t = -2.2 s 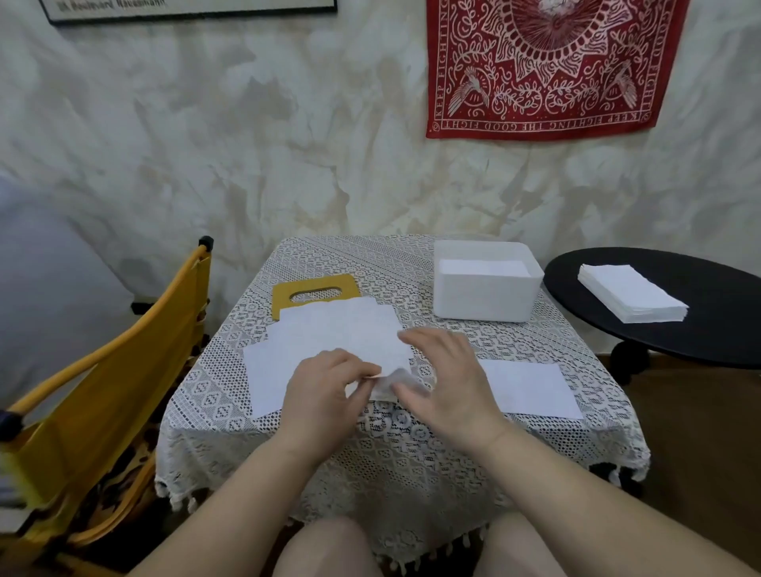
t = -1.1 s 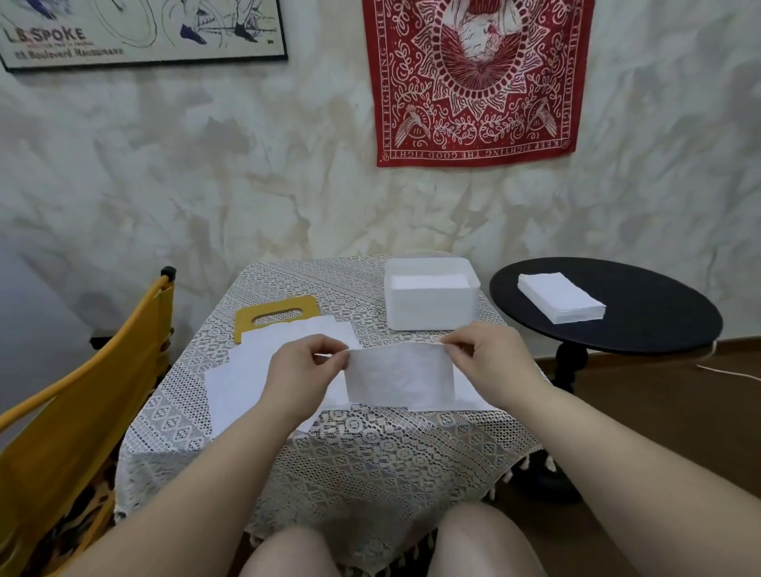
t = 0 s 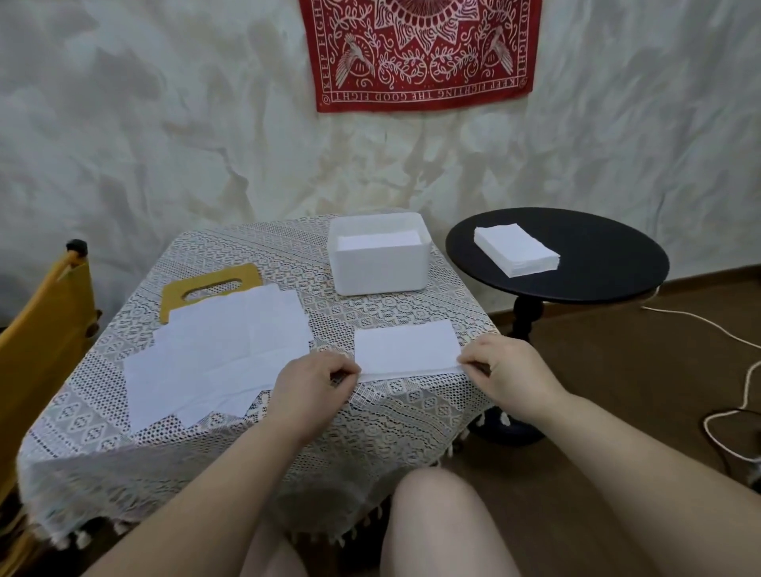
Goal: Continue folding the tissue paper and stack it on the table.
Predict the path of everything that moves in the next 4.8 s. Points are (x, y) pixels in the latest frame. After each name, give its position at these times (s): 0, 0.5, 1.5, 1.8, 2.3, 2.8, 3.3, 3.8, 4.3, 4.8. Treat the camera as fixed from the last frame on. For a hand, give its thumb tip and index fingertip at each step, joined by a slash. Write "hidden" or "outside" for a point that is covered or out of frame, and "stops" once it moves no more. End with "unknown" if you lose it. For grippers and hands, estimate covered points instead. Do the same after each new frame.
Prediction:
left hand: (355, 370)/(360, 366) (353, 377)/(361, 375) (343, 378)/(359, 381) (349, 379)/(361, 382) (362, 378)/(358, 382) (209, 370)/(204, 354) (184, 366)/(167, 345) (195, 359)/(186, 345) (178, 334)/(171, 326) (164, 333)/(141, 312)
right hand: (464, 369)/(460, 368) (462, 373)/(458, 370) (468, 381)/(463, 378) (454, 368)/(455, 356) (453, 370)/(458, 373) (309, 353)/(310, 331) (274, 354)/(281, 331) (275, 354)/(280, 336) (275, 354)/(280, 339) (282, 353)/(282, 319)

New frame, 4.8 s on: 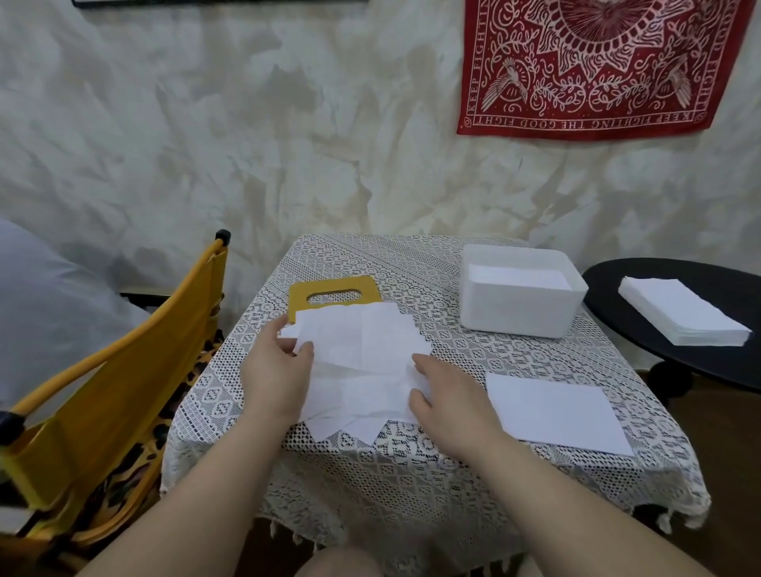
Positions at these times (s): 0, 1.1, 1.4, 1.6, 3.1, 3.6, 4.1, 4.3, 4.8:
white tissue sheet: (359, 387) (398, 397) (397, 396) (394, 395) (572, 356) (553, 409) (554, 411) (552, 412) (556, 399)
left hand: (305, 338)/(287, 312) (384, 379)/(406, 372) (385, 374)/(401, 359) (383, 364)/(390, 345) (509, 362)/(512, 356) (501, 436)/(503, 428) (511, 435)/(497, 391) (509, 434)/(498, 398) (502, 375)/(505, 372)
right hand: (413, 382)/(413, 344) (405, 384)/(406, 357) (406, 384)/(405, 363) (407, 383)/(407, 361) (656, 381)/(648, 381) (631, 448)/(630, 453) (617, 452)/(614, 411) (615, 453)/(614, 416) (626, 386)/(619, 384)

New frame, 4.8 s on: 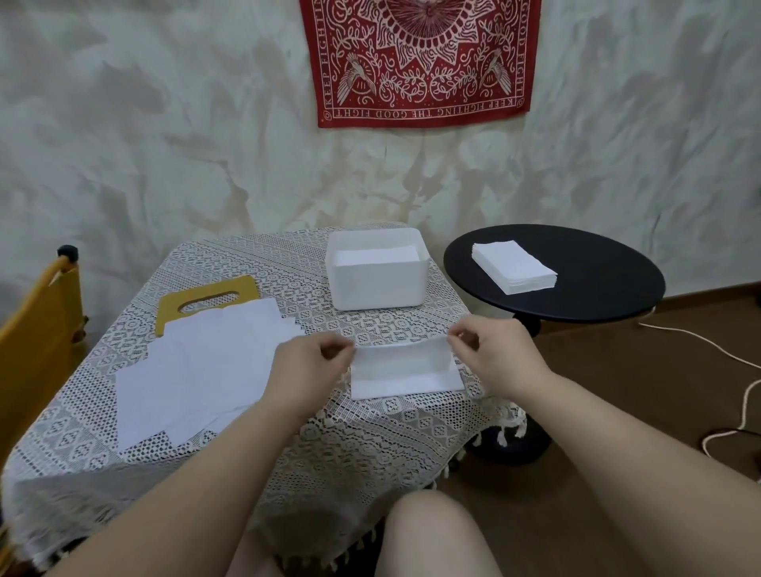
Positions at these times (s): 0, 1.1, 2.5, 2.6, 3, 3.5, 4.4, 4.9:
white tissue sheet: (402, 357) (404, 366) (404, 367) (404, 367) (403, 365) (405, 360) (405, 378) (402, 380)
left hand: (352, 346)/(355, 342) (364, 397)/(362, 389) (364, 390)/(363, 377) (364, 390)/(363, 376) (374, 389)/(364, 381) (363, 385)/(363, 380) (369, 412)/(368, 402) (345, 401)/(345, 391)
right hand: (449, 334)/(447, 334) (458, 387)/(453, 383) (452, 390)/(451, 387) (452, 389)/(453, 388) (454, 388)/(470, 394) (449, 382)/(455, 375) (450, 410)/(452, 402) (426, 394)/(435, 399)

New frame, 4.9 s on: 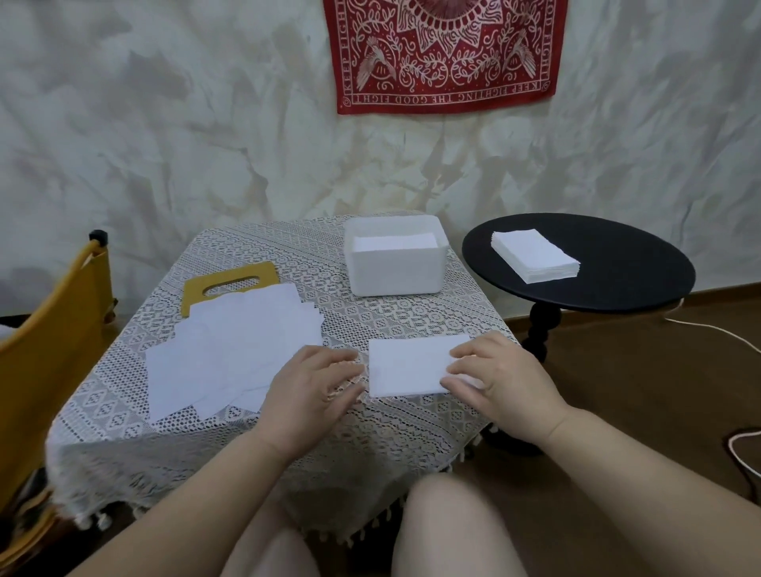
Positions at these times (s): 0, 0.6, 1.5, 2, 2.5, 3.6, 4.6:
white tissue sheet: (224, 369) (201, 368) (194, 368) (207, 352) (237, 366) (228, 365) (290, 336)
left hand: (362, 383)/(362, 374) (194, 399)/(184, 375) (162, 410)/(162, 406) (200, 336)/(210, 311) (239, 378)/(239, 357) (220, 360)/(220, 360) (254, 323)/(257, 322)
right hand: (443, 378)/(451, 383) (256, 366)/(254, 345) (262, 367)/(259, 363) (256, 371)/(259, 325) (256, 369)/(257, 340) (251, 356)/(269, 352) (336, 303)/(329, 298)

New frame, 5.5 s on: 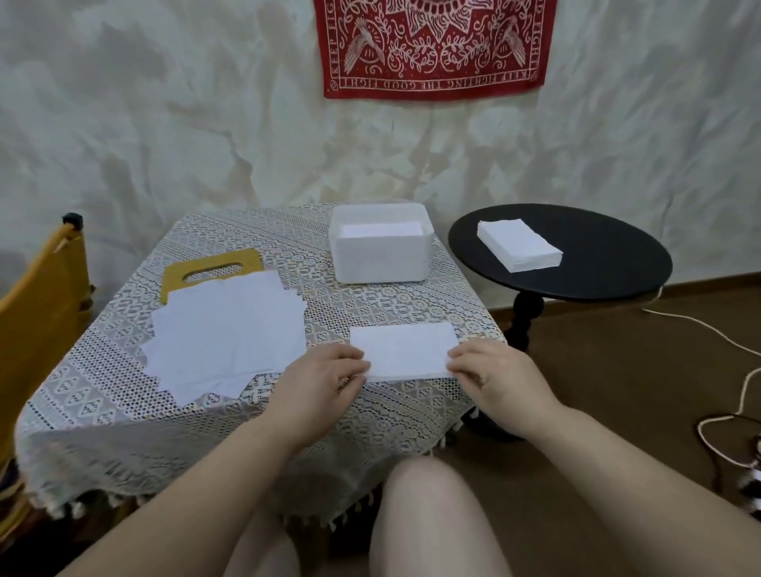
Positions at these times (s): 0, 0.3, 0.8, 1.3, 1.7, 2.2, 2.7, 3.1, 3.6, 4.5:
white tissue sheet: (232, 339) (232, 339) (232, 339) (232, 339) (232, 339) (232, 339) (220, 340) (216, 340) (211, 359) (250, 369)
left hand: (363, 377)/(368, 363) (356, 377)/(352, 353) (357, 376)/(356, 363) (358, 374)/(358, 365) (360, 380)/(361, 375) (289, 378)/(293, 365) (199, 383)/(179, 359) (188, 374)/(183, 368) (146, 354)/(141, 342) (222, 417)/(231, 395)
right hand: (454, 380)/(450, 374) (451, 378)/(455, 344) (455, 377)/(461, 360) (457, 378)/(459, 374) (460, 381)/(462, 379) (389, 371)/(392, 364) (254, 368)/(268, 335) (269, 352)/(268, 351) (266, 385)/(262, 383) (280, 388)/(277, 354)

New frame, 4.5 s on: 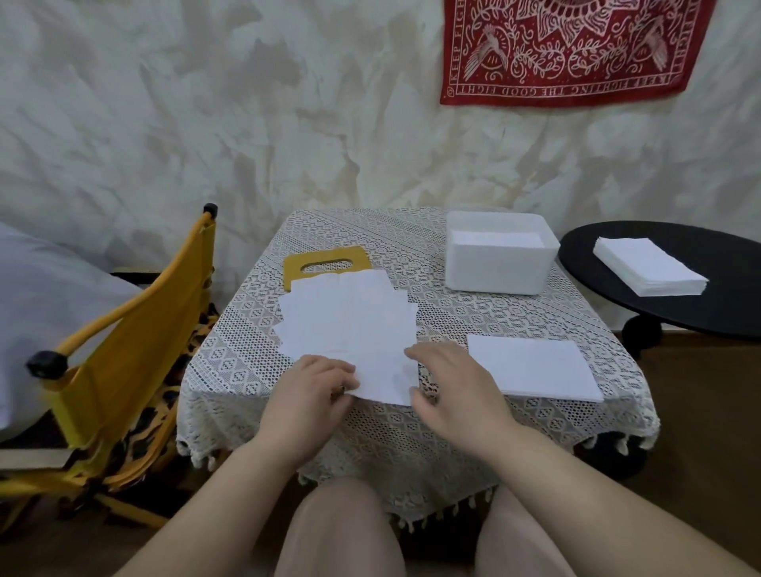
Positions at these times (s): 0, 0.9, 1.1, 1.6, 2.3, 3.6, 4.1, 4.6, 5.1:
white tissue sheet: (380, 363) (449, 340) (495, 295) (529, 362) (527, 358) (524, 365) (536, 366) stops
left hand: (347, 404)/(357, 385) (395, 317)/(400, 319) (442, 270)/(440, 270) (479, 384)/(483, 379) (476, 385)/(482, 378) (482, 390)/(480, 386) (378, 349)/(378, 338) (335, 349)/(326, 330) (305, 349)/(315, 336)
right hand: (409, 385)/(404, 352) (497, 312)/(490, 311) (556, 271)/(547, 270) (590, 395)/(582, 383) (588, 385)/(583, 379) (581, 412)/(589, 405) (461, 361)/(464, 348) (382, 342)/(392, 343) (406, 347)/(399, 345)

